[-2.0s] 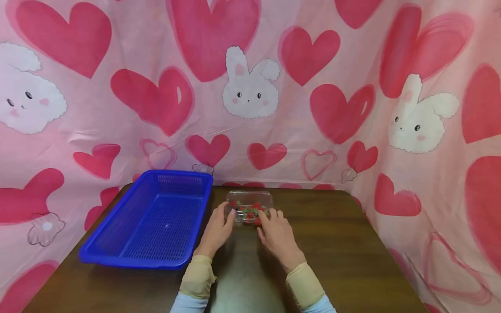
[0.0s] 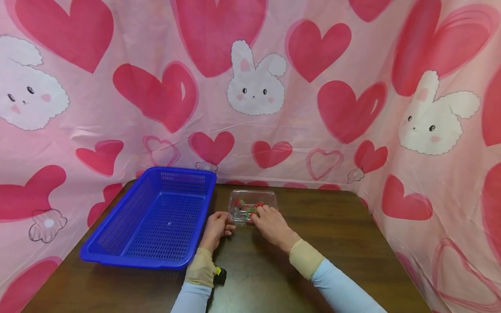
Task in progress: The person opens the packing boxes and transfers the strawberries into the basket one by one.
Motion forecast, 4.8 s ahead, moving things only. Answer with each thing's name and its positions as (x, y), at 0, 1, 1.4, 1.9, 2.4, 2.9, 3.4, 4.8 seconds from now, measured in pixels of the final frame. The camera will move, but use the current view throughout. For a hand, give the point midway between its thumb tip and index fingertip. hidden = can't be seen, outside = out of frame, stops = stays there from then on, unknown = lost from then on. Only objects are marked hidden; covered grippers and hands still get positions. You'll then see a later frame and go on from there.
left hand: (228, 217) (229, 222) (229, 222) (228, 223) (228, 224) stops
right hand: (257, 222) (246, 221) (243, 223) (240, 224) (242, 219) (241, 212) (247, 186) (250, 173)

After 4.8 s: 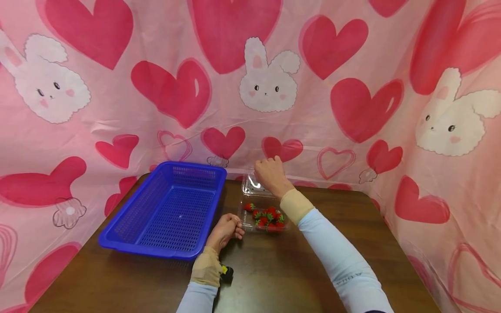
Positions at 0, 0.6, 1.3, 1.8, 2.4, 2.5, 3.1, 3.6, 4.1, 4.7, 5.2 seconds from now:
left hand: (238, 223) (238, 223) (208, 221) (131, 193) (127, 198) (127, 200) (126, 206) stops
right hand: (260, 170) (261, 183) (263, 204) (269, 217) (269, 217) (270, 217) (269, 212) (255, 199) (223, 187) (177, 192) (164, 198)

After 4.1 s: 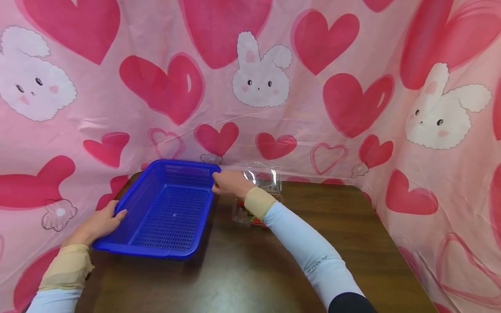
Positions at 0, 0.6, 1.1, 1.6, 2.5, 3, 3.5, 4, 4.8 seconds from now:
right hand: (217, 185) (170, 191) (157, 197) (152, 200) (153, 197) (153, 173) (210, 167) (249, 182) (253, 210)

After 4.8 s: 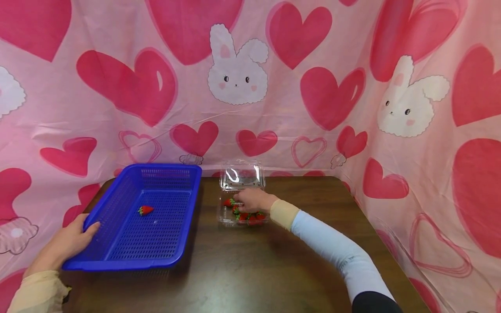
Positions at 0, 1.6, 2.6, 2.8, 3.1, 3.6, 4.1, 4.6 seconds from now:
red strawberry: hidden hidden (198, 177) (188, 174) (173, 176) (144, 180) hidden hidden
right hand: (238, 208) (230, 215) (196, 181) (187, 177) (170, 181) (141, 189) (116, 211) (117, 222)

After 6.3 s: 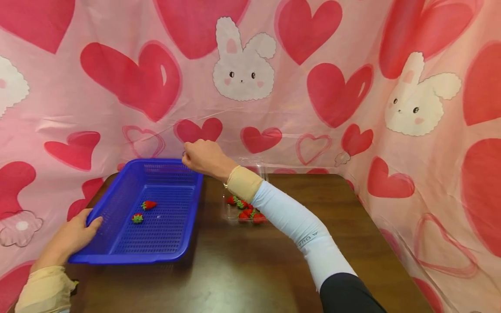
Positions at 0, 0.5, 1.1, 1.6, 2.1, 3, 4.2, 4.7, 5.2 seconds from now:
red strawberry: (232, 200) (232, 200) (232, 200) hidden hidden (219, 173) (162, 166) hidden hidden
right hand: (189, 157) (226, 176) (234, 202) (232, 203) (233, 205) (219, 176) (161, 169) (127, 198) (117, 223)

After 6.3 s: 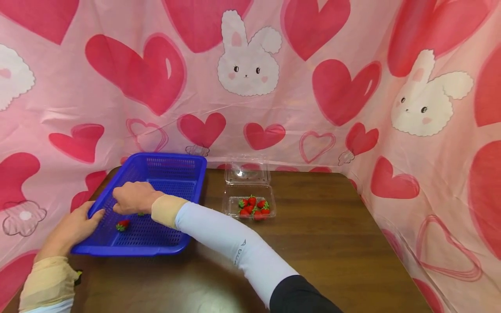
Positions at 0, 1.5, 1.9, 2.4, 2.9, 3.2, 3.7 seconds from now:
red strawberry: (243, 203) (243, 203) (242, 199) (240, 192) (239, 187) (236, 179) (219, 165)
right hand: (115, 207) (226, 182) (239, 201) (241, 205) (236, 192) (233, 183) (215, 168)

